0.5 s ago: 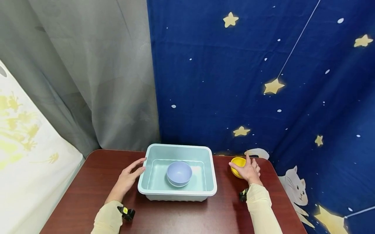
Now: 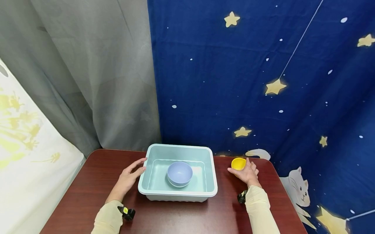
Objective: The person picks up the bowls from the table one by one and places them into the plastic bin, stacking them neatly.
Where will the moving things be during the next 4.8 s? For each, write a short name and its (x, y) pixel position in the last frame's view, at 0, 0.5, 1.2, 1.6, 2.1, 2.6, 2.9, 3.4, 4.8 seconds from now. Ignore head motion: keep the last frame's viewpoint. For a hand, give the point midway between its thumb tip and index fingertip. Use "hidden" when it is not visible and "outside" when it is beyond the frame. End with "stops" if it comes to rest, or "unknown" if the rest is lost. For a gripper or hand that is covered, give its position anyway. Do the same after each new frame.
small yellow bowl: (239, 166) (239, 166) (239, 163) (240, 156) (239, 150) (233, 146) (227, 144) (219, 143) (187, 156)
right hand: (236, 164) (237, 166) (236, 163) (238, 156) (236, 149) (229, 144) (223, 142) (214, 142) (182, 157)

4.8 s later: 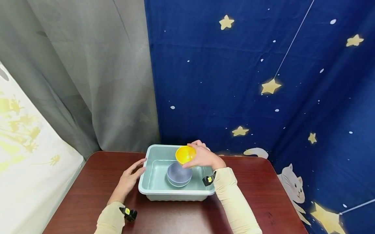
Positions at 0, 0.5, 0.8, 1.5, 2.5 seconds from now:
small yellow bowl: (186, 155) (181, 159) (179, 161) (176, 166) (176, 169)
right hand: (182, 156) (175, 163) (173, 164) (172, 167) (172, 171)

